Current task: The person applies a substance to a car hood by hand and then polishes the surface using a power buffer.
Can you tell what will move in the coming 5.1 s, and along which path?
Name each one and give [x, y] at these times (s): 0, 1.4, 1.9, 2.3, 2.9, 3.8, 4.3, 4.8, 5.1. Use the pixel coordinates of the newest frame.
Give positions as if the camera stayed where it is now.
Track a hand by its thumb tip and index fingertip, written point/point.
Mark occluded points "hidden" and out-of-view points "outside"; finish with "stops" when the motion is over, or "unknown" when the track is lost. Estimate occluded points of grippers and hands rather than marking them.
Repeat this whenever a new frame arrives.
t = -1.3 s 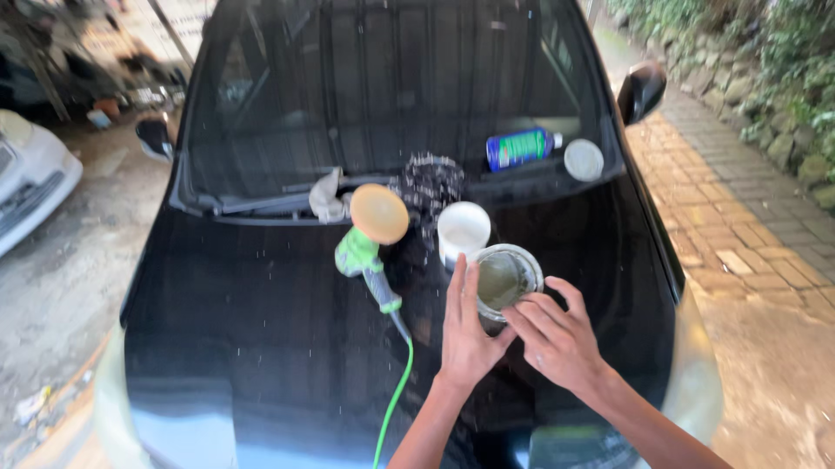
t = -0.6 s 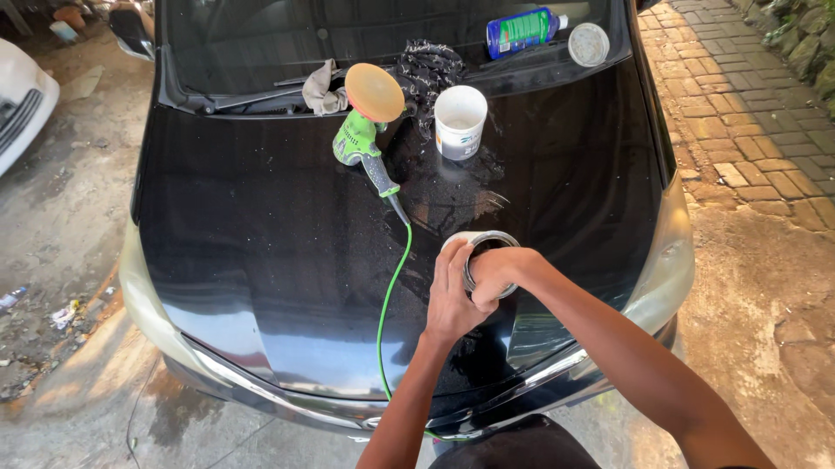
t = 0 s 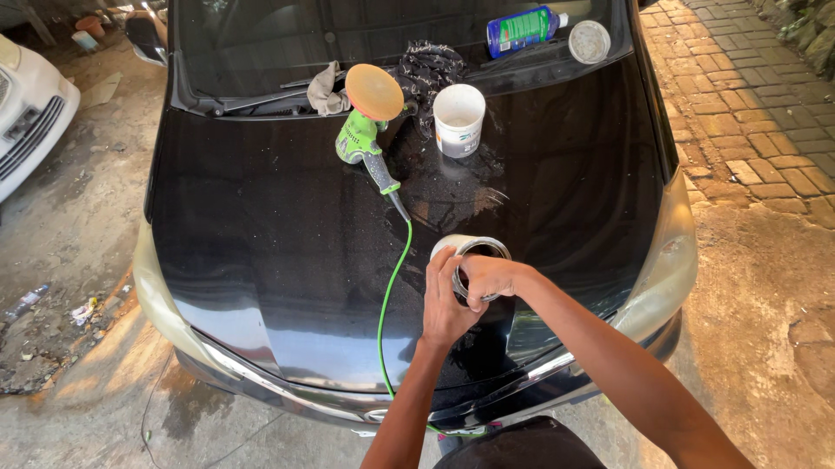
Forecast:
white metal can of polishing compound: [471, 264] [462, 272] [385, 284] [355, 318] [338, 319] [366, 328] stops
left hand: [483, 294]/[458, 256] [479, 300]/[460, 269] [405, 302]/[356, 274] [374, 338]/[331, 303] [361, 342]/[310, 309] [384, 352]/[343, 310] [385, 353]/[343, 313] [385, 353]/[345, 314] [381, 354]/[337, 316]
right hand: [476, 308]/[456, 291] [465, 294]/[439, 276] [440, 330]/[460, 292] [428, 338]/[468, 305] [393, 355]/[415, 314] [431, 330]/[485, 297] [471, 320]/[507, 292] [416, 318]/[450, 290] [419, 370]/[427, 330]

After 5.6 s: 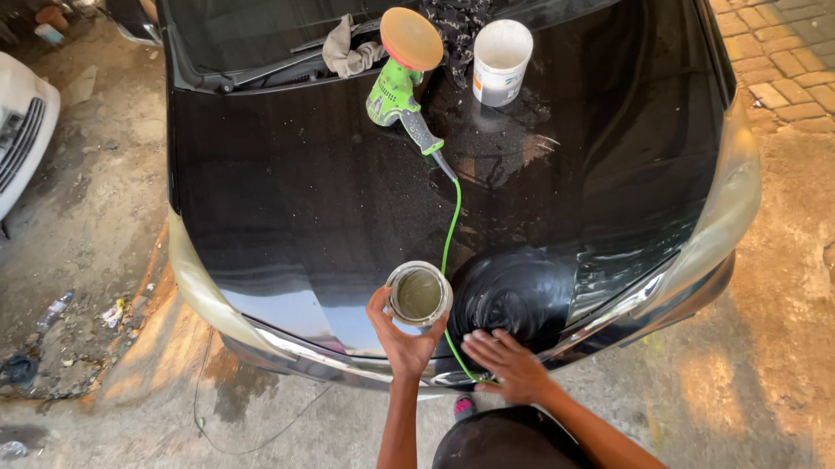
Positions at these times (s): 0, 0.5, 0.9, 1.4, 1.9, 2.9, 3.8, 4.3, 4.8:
white metal can of polishing compound: [419, 296] [396, 311] [368, 319] [380, 314] [389, 303] [414, 292] [416, 302] [398, 301] [445, 297]
left hand: [443, 313]/[390, 290] [425, 324]/[366, 307] [397, 331]/[332, 318] [407, 330]/[345, 314] [417, 319]/[356, 300] [442, 313]/[383, 286] [439, 325]/[386, 293] [422, 323]/[367, 294] [454, 323]/[419, 278]
right hand: [474, 386]/[466, 341] [422, 362]/[440, 302] [394, 334]/[398, 282] [470, 275]/[473, 261] [486, 270]/[516, 228] [509, 298]/[530, 252] [473, 339]/[520, 298] [432, 392]/[468, 357] [474, 312]/[485, 289]

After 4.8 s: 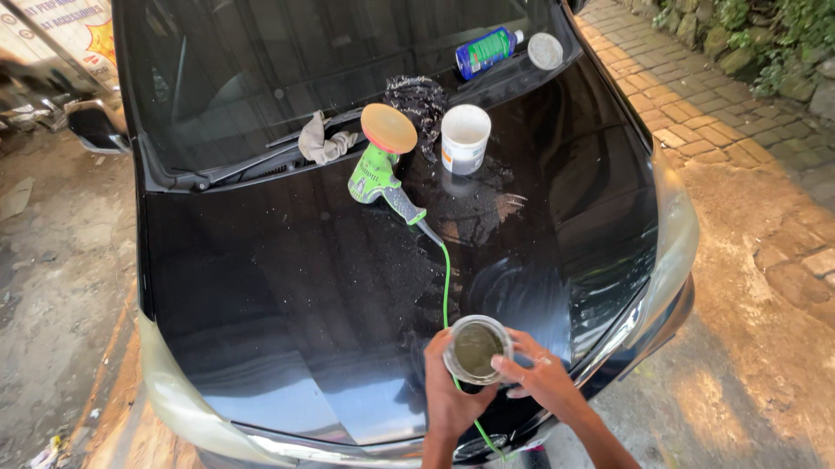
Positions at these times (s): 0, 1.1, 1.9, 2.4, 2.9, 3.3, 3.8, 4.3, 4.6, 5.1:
white metal can of polishing compound: [478, 349] [478, 78] [473, 72] stops
green corded power buffer with orange pad: [376, 172] [376, 172] [405, 161] [458, 258] [527, 442] outside outside outside outside [537, 439]
left hand: [493, 374]/[453, 334] [451, 226]/[423, 218] [469, 221]/[428, 205] [478, 293]/[426, 258] outside/[512, 429] outside/[539, 459] outside outside outside/[545, 459] [562, 461]/[516, 451]
right hand: [505, 359]/[507, 335] [490, 63]/[492, 68] [412, 185]/[416, 162] [479, 300]/[466, 278] [539, 397]/[530, 345] [552, 426]/[563, 392] [593, 363]/[573, 373] [579, 400]/[566, 365] [586, 395]/[554, 398] [564, 468]/[549, 424]

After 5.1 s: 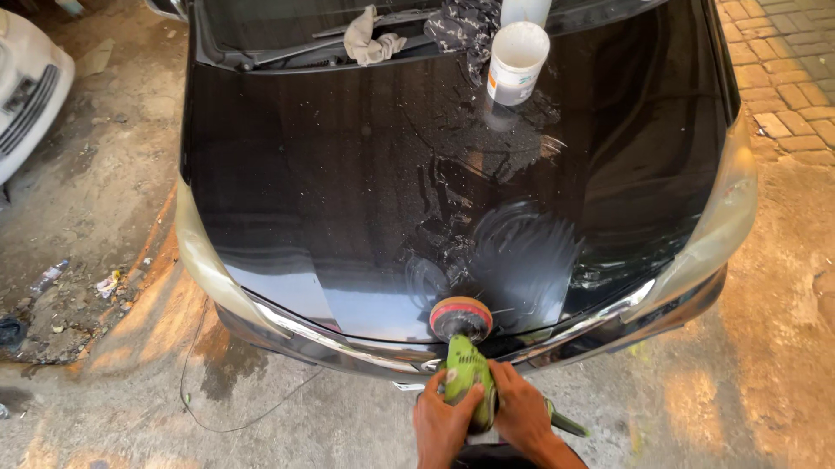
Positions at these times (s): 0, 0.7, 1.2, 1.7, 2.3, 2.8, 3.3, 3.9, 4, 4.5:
green corded power buffer with orange pad: [466, 367] [487, 347] [539, 338] [507, 341] [441, 350] [479, 353] [519, 339] [524, 336] [513, 344] [458, 346]
left hand: [480, 390]/[448, 374] [446, 380]/[438, 376] [485, 362]/[479, 358] [457, 369]/[451, 367] [405, 385]/[399, 389] [436, 388]/[429, 388] [475, 370]/[467, 366] [479, 366]/[470, 361] [468, 371]/[460, 367] [419, 383]/[411, 381]
right hand: [486, 400]/[485, 360] [494, 377]/[508, 363] [535, 368]/[549, 350] [506, 373]/[517, 369] [459, 385]/[463, 360] [491, 388]/[497, 368] [527, 372]/[533, 375] [530, 370]/[535, 371] [520, 374]/[527, 376] [471, 385]/[479, 364]

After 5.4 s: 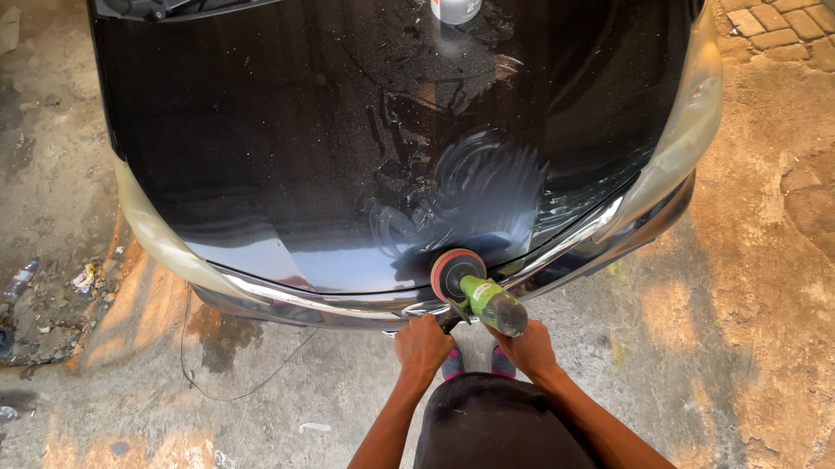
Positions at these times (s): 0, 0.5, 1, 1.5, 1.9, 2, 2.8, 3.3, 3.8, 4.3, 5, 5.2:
green corded power buffer with orange pad: [481, 294] [528, 275] [531, 271] [462, 292] [417, 301] [417, 299] [536, 267] [476, 302] [402, 310] [459, 304] [509, 291] [498, 297]
left hand: [440, 336]/[433, 334] [484, 313]/[476, 310] [487, 308]/[476, 305] [423, 336]/[415, 333] [390, 347]/[381, 347] [390, 347]/[382, 346] [491, 303]/[480, 298] [438, 344]/[430, 341] [375, 356]/[369, 357] [426, 351]/[417, 350] [463, 327]/[455, 323] [454, 336]/[446, 333]
right hand: [489, 326]/[492, 322] [534, 306]/[538, 297] [534, 302]/[540, 299] [473, 327]/[481, 317] [438, 336]/[443, 309] [438, 334]/[444, 311] [536, 300]/[545, 292] [485, 335]/[494, 333] [421, 343]/[430, 325] [471, 333]/[478, 327] [535, 349]/[534, 338] [527, 351]/[528, 333]

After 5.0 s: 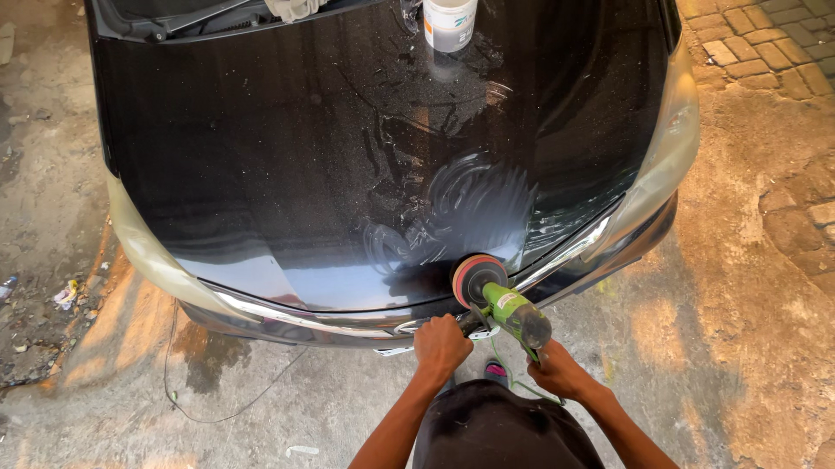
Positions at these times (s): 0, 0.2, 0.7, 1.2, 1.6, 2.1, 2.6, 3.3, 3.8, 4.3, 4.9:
green corded power buffer with orange pad: [504, 304] [493, 310] [447, 312] [471, 311] [500, 298] [538, 289] [491, 301] [415, 318] [414, 324] [488, 317] [440, 328]
left hand: [459, 340]/[451, 335] [450, 349]/[443, 346] [413, 358]/[405, 356] [431, 354]/[423, 352] [459, 338]/[449, 335] [494, 322]/[484, 316] [448, 338]/[440, 335] [382, 363]/[377, 361] [385, 369]/[379, 370] [446, 358]/[437, 357] [409, 373]/[400, 372]
right hand: [531, 361]/[529, 350] [523, 364]/[523, 346] [468, 352]/[474, 326] [486, 346]/[493, 340] [512, 333]/[518, 330] [542, 323]/[549, 322] [500, 335]/[507, 332] [438, 357]/[442, 331] [437, 358]/[442, 337] [497, 353]/[504, 348] [455, 364]/[470, 342]

